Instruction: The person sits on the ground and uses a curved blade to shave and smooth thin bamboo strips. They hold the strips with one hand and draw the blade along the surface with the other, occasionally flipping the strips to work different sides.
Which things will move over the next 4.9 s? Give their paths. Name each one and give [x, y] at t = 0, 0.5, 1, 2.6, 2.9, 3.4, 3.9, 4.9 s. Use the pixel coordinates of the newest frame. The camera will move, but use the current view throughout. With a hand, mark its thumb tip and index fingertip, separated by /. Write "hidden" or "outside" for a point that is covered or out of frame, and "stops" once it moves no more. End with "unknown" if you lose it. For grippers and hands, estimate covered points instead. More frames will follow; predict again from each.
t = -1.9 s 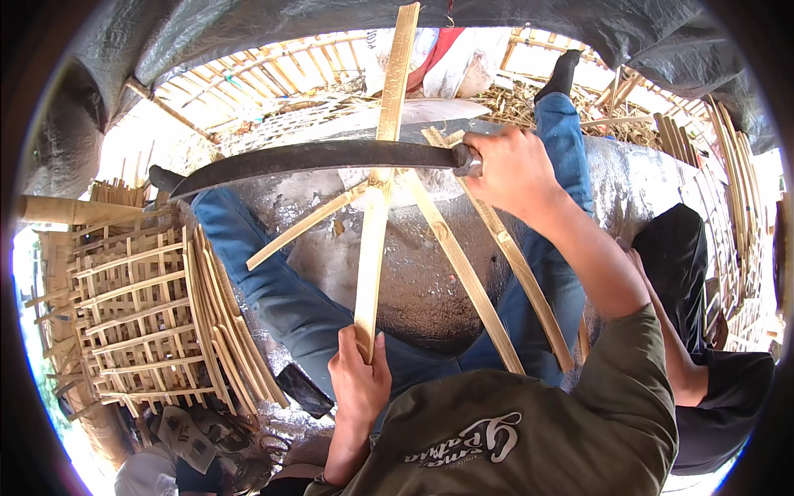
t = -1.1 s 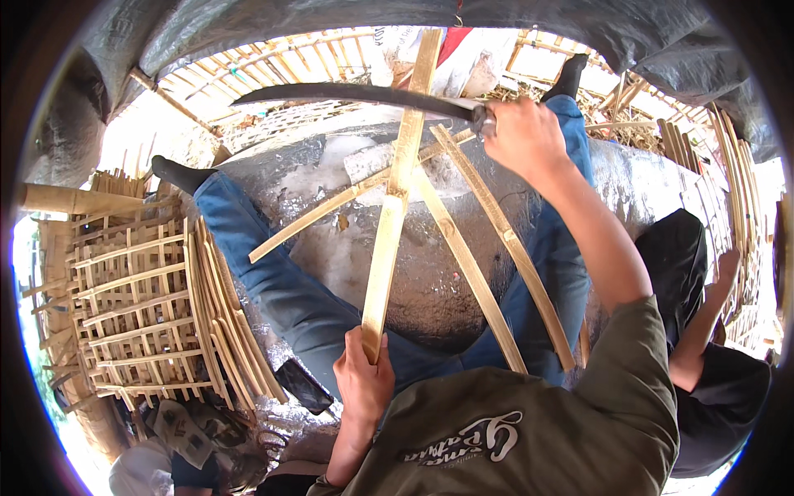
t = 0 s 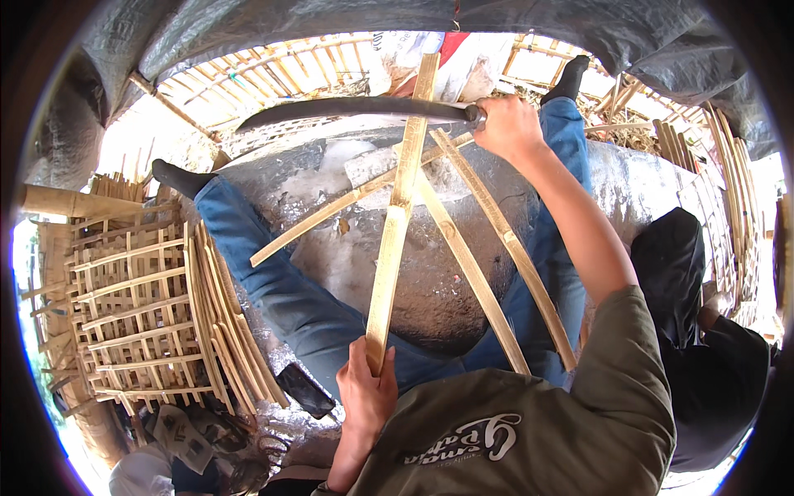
curved machete: [368, 105] [446, 52] [408, 35] [380, 135] [365, 123] [375, 53] [438, 53] [407, 56]
flat bamboo strip: [399, 211] [394, 230] [357, 208] [420, 220] [409, 212] [417, 229] [369, 218] [432, 239]
left hand: [389, 349]/[371, 342] [380, 367]/[368, 359] [376, 346]/[362, 337] [405, 360]/[403, 357] [402, 362]/[400, 358] [406, 373]/[404, 370] [381, 364]/[393, 358] [409, 377]/[408, 370]
right hand: [486, 127]/[482, 112] [492, 93]/[499, 86] [465, 92]/[481, 97] [512, 156]/[505, 139] [502, 135]/[494, 118] [512, 95]/[508, 75] [503, 92]/[507, 83] [505, 102]/[508, 93]

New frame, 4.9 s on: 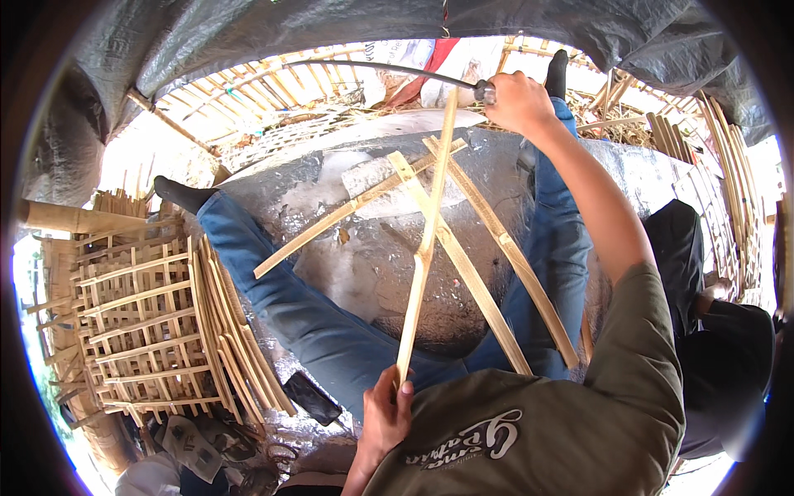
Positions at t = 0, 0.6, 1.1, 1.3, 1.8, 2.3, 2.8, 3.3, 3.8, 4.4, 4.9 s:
curved machete: [395, 67] [474, 56] [373, 233] [362, 269] [548, 176] [620, 228] [590, 227] [591, 247] [590, 276] stops
flat bamboo strip: [427, 246] [366, 235] [413, 209] [429, 188] [451, 189] [375, 187] [390, 188] [396, 189] [338, 190] [300, 156] [432, 261]
left hand: [409, 380]/[409, 374] [372, 354]/[385, 351] [429, 312]/[424, 307] [445, 305]/[436, 302] [435, 311]/[414, 297] [393, 293]/[385, 291] [404, 294]/[392, 298] [398, 302]/[385, 299] [372, 310]/[358, 304] [282, 288]/[266, 275] [281, 272]/[288, 257]
right hand: [493, 107]/[496, 97] [522, 115]/[533, 116] [496, 244]/[502, 237] [491, 264]/[484, 256] [562, 203]/[570, 204] [608, 290]/[613, 296] [588, 286]/[597, 289] [587, 289]/[603, 278] [562, 269]/[580, 248] [575, 266]/[589, 242] [542, 285]/[540, 225]

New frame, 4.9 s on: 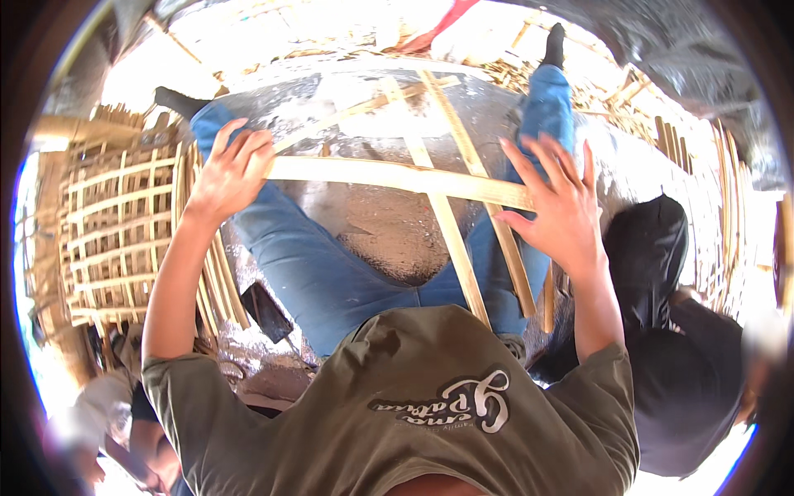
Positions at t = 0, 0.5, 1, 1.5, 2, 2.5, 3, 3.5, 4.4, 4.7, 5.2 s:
flat bamboo strip: [403, 177] [489, 135] [395, 189] [393, 201] [399, 201] [399, 210] [399, 205] [403, 213] [395, 210] stops
left hand: [256, 164]/[265, 148] [255, 217]/[229, 227] [350, 155]/[367, 165] [372, 147]/[385, 151] [377, 153]/[388, 162] [329, 121]/[314, 123] [374, 146]/[379, 150] [384, 153]/[387, 154] [376, 144]/[382, 142] stops
right hand: [508, 213]/[510, 147] [506, 257]/[518, 232] [412, 296]/[420, 276] [409, 305]/[421, 272] [446, 209]/[466, 166] [459, 157]/[476, 128] [456, 155]/[481, 119] [403, 235]/[417, 179] [399, 259]/[391, 218] [402, 261]/[396, 216] [407, 264]/[400, 218]

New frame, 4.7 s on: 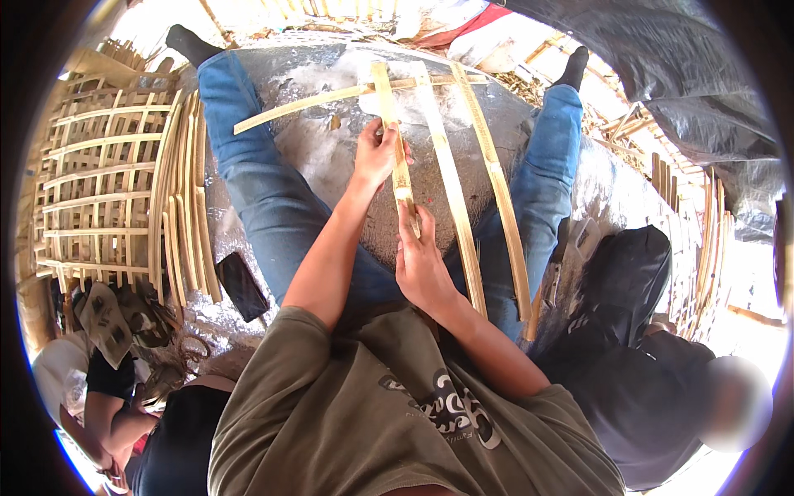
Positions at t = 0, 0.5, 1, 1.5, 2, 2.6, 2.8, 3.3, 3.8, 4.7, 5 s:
flat bamboo strip: [403, 193] [404, 192] [407, 183] [413, 177] [415, 182] [417, 180] [414, 182] [408, 191] [404, 188] stops
right hand: [404, 248]/[408, 200] [407, 252]/[409, 204] [411, 316]/[428, 253] [447, 396]/[444, 373] [511, 415]/[502, 395] [527, 434]/[503, 422] [517, 376]/[504, 351] [454, 242]/[462, 207] [409, 256]/[419, 211] [409, 259]/[418, 218] [410, 260]/[418, 217]

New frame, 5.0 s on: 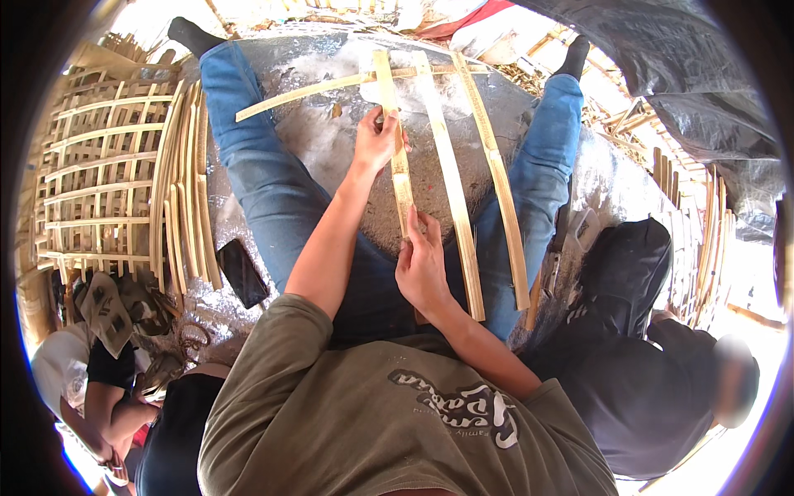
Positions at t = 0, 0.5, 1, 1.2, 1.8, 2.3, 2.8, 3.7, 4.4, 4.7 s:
right hand: [409, 246]/[417, 203] [409, 248]/[417, 204] [410, 246]/[418, 205] [411, 247]/[418, 205] [401, 261]/[411, 213] [606, 224]/[622, 208] [573, 252]/[583, 248] [559, 276]/[574, 274] [582, 223]/[587, 225] [583, 224]/[583, 222]

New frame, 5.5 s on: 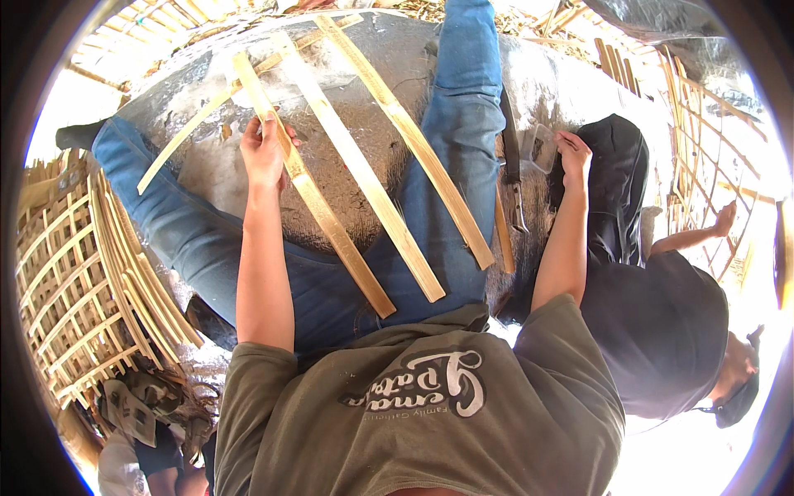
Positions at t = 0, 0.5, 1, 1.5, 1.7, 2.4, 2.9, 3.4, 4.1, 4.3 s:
flat bamboo strip: [300, 177] [303, 176] [314, 174] [318, 172] [317, 171] [321, 174] [314, 173] [316, 171] stops
left hand: [269, 112]/[277, 115] [274, 113]/[279, 112] [279, 112]/[286, 112] [282, 110]/[291, 111] [282, 108]/[291, 110] [281, 110]/[279, 112] [283, 112]/[253, 107] [246, 79]/[233, 71] [254, 68]/[250, 67] [253, 66]/[247, 69]
right hand: [556, 135]/[558, 131] [560, 118]/[561, 113] [349, 21]/[350, 15] [258, 57]/[255, 55] [256, 59]/[254, 57] [256, 63]/[252, 63] [252, 63]/[251, 60] [254, 61]/[248, 62] [259, 60]/[250, 60] [259, 64]/[256, 53]

